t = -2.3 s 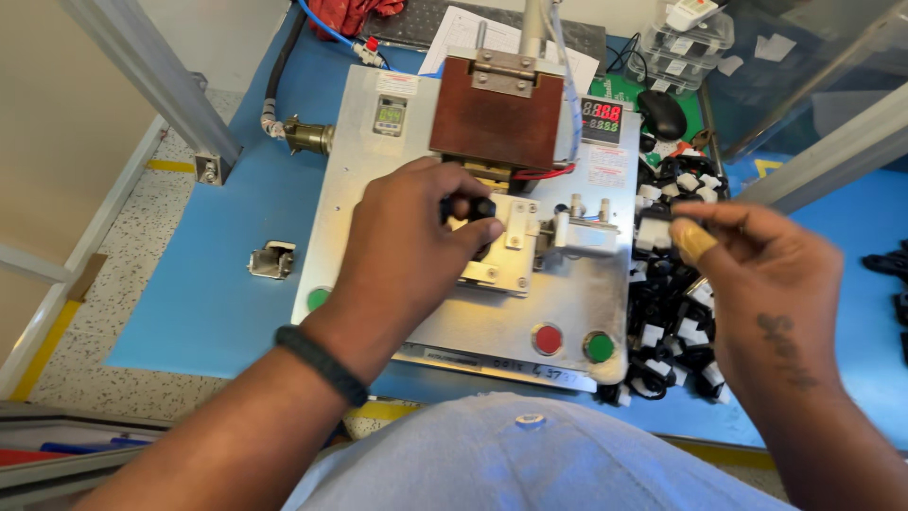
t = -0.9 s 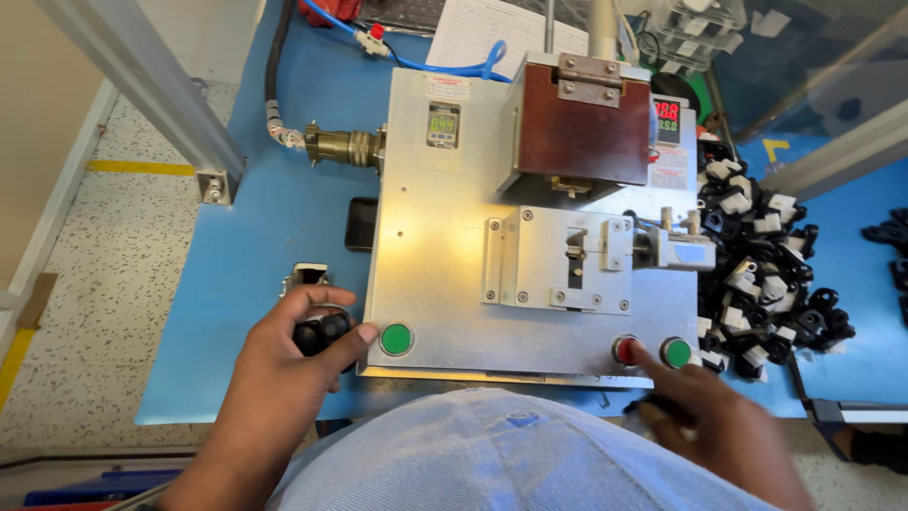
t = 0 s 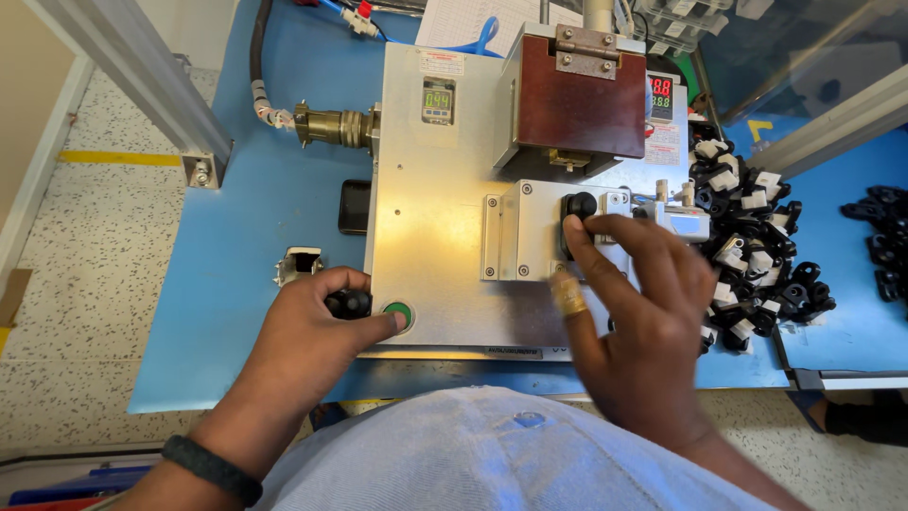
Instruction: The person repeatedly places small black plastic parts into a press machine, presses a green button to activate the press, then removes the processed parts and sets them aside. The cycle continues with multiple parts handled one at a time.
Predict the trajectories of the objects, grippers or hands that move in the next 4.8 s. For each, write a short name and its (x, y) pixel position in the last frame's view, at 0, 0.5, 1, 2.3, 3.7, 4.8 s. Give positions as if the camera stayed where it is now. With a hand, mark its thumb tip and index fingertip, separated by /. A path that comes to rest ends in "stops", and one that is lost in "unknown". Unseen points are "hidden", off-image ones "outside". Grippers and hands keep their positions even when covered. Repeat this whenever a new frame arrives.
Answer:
handful of black plastic parts: (348, 302) (344, 303) (345, 297) (339, 314) (303, 316) (337, 318)
black plastic part with white clip: (577, 224) (568, 223) (545, 213) (503, 216) (572, 222) (576, 223)
left hand: (405, 317)/(390, 308) (405, 315)/(385, 311) (405, 313)/(379, 314) (386, 318)/(367, 305) (355, 310)/(349, 311) (397, 331)/(374, 309)
right hand: (570, 279)/(576, 223) (573, 286)/(582, 223) (577, 293)/(590, 224) (683, 330)/(681, 312) (573, 246)/(584, 209) (693, 252)/(710, 250)

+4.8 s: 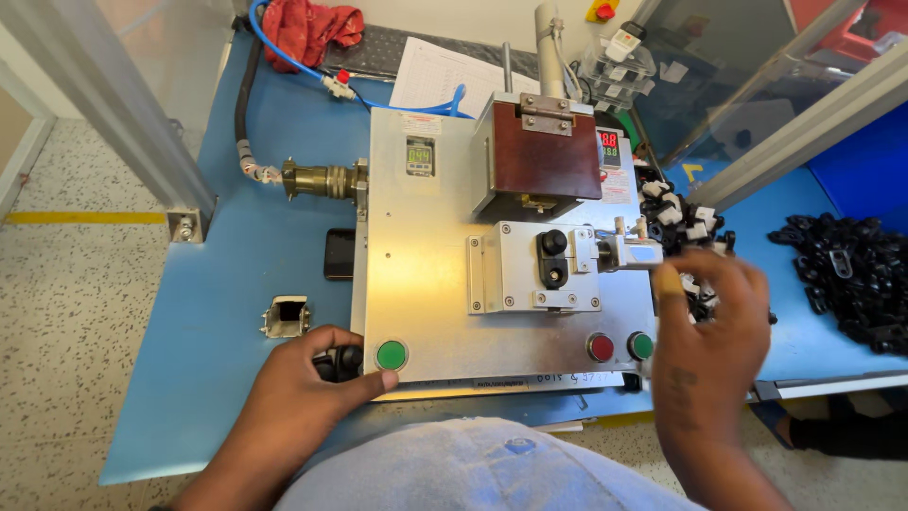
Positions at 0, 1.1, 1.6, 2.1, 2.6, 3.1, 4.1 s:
handful of black plastic parts: (338, 363) (336, 339) (541, 254) (348, 236) (331, 347) (330, 347) (286, 337)
black plastic part with white clip: hidden hidden (679, 225) (539, 275) (539, 268) (509, 264) (532, 258)
left hand: (397, 372)/(371, 353) (391, 330)/(372, 327) (581, 262)/(555, 231) (401, 241)/(388, 224) (390, 350)/(371, 340) (394, 350)/(364, 339) (311, 314)/(305, 308)
right hand: (651, 281)/(664, 278) (685, 282)/(696, 273) (717, 233)/(714, 215) (544, 266)/(549, 242) (541, 255)/(547, 234) (627, 341)/(632, 313) (543, 268)/(548, 242)

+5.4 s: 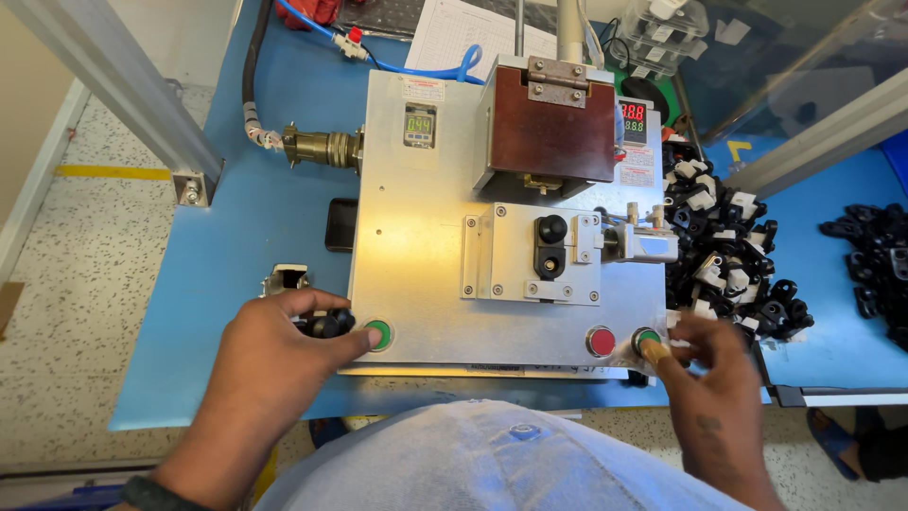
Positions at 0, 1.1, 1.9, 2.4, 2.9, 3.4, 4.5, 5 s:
handful of black plastic parts: (326, 324) (325, 316) (322, 319) (519, 239) (438, 186) (335, 392) (281, 418) hidden
black plastic part with white clip: hidden hidden hidden (699, 236) (557, 252) (549, 247) (540, 246) (538, 251)
left hand: (383, 330)/(350, 316) (379, 332)/(344, 321) (367, 328)/(336, 314) (557, 253)/(534, 212) (478, 203)/(459, 178) (369, 400)/(367, 367) (323, 403)/(303, 380) unknown
right hand: (647, 341)/(669, 315) (638, 338)/(634, 325) (656, 304)/(654, 286) (706, 251)/(699, 224) (573, 243)/(570, 206) (542, 243)/(542, 210) (651, 281)/(678, 234) (545, 261)/(546, 244)

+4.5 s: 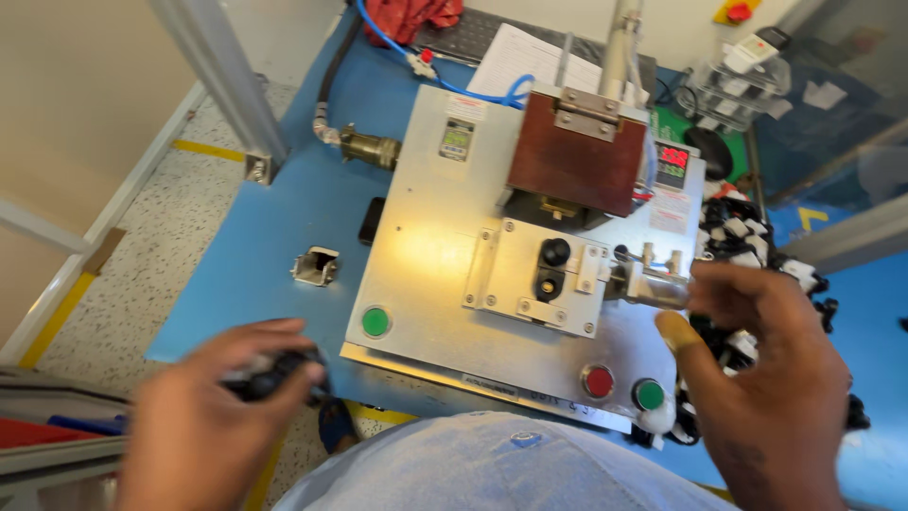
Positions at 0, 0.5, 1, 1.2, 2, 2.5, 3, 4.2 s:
black plastic part with white clip: (550, 270) (548, 274) (562, 276) (556, 272) (541, 270) (541, 270) (541, 270) (304, 308)
black plastic part with white clip: hidden hidden hidden hidden hidden hidden (706, 313) (540, 278)
right hand: (658, 326)/(697, 283) (548, 283)/(551, 265) (570, 281)/(571, 277) (552, 255)/(559, 265) (641, 400)/(640, 388) (638, 390)/(639, 378) (696, 320)/(701, 302) (535, 270)/(528, 236)

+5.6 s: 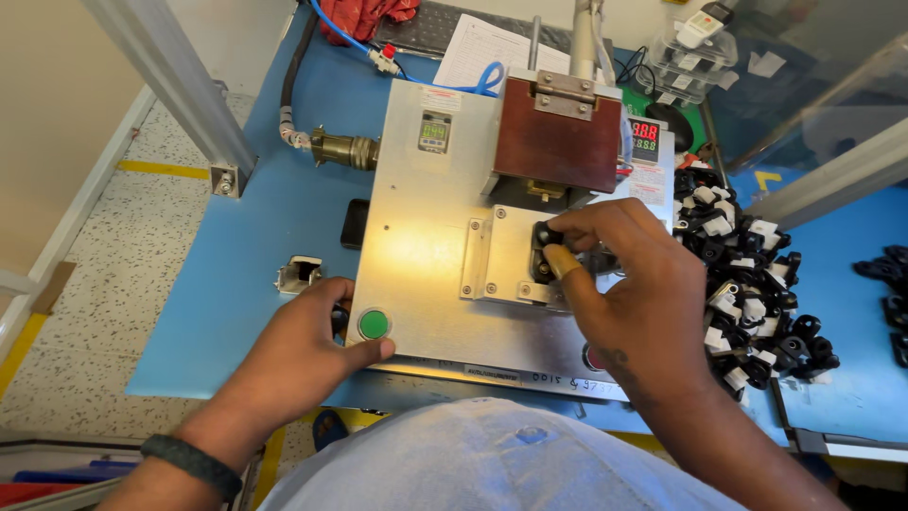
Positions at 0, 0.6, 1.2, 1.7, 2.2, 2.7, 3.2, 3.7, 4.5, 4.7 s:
black plastic part with white clip: (340, 321) (346, 320) (337, 312) (328, 315) (320, 310) (481, 248) (398, 175) (312, 304) stops
black plastic part with white clip: (545, 251) (546, 250) (549, 251) (549, 251) (549, 251) (549, 251) (426, 164) (338, 298) stops
black plastic part with white clip: hidden hidden hidden hidden hidden (762, 300) (556, 255) (556, 252) (534, 259) (534, 259)
left hand: (397, 344)/(372, 297) (397, 345)/(374, 295) (379, 324)/(376, 311) (388, 322)/(381, 314) (384, 317)/(373, 310) (555, 266)/(538, 219) (456, 175)/(436, 169) (365, 306)/(351, 289) (385, 326)/(369, 305) (380, 325)/(364, 308)
right hand: (553, 255)/(557, 227) (546, 229)/(562, 232) (608, 284)/(620, 250) (645, 361)/(637, 350) (700, 339)/(688, 322) (778, 310)/(775, 278) (556, 244)/(565, 222) (535, 240)/(539, 217) (643, 371)/(642, 356) (654, 349)/(671, 322)

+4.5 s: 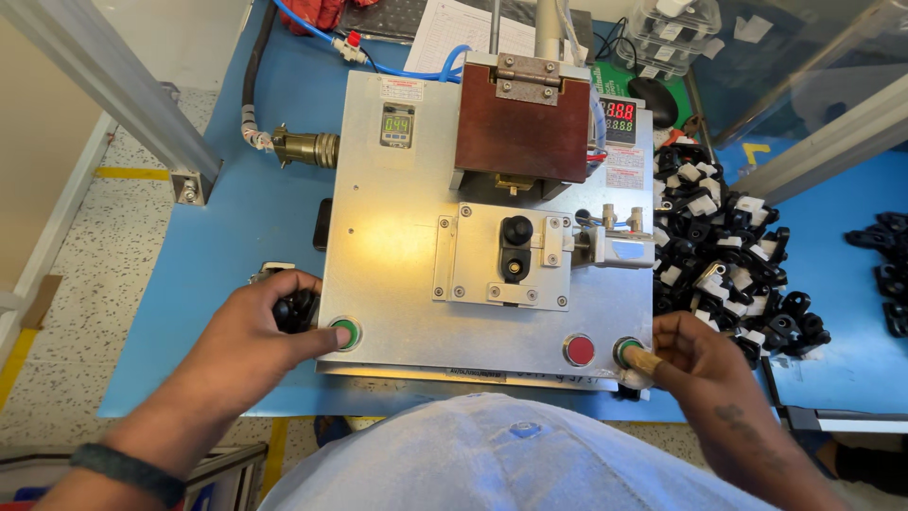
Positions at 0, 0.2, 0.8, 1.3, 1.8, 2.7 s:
black plastic part with white clip: (288, 312) (288, 313) (238, 317) (266, 308) (275, 311) (279, 311)
black plastic part with white clip: (306, 304) (306, 304) (275, 295) (302, 303) stops
left hand: (356, 332)/(341, 310) (352, 331)/(336, 313) (300, 298)/(298, 291) (326, 308)/(331, 309) (351, 324)/(342, 314) (353, 321)/(337, 316)
right hand: (633, 360)/(632, 342) (642, 337)/(659, 307) (511, 254)/(518, 225) (518, 238)/(517, 218) (554, 264)/(552, 225) (632, 343)/(632, 339)

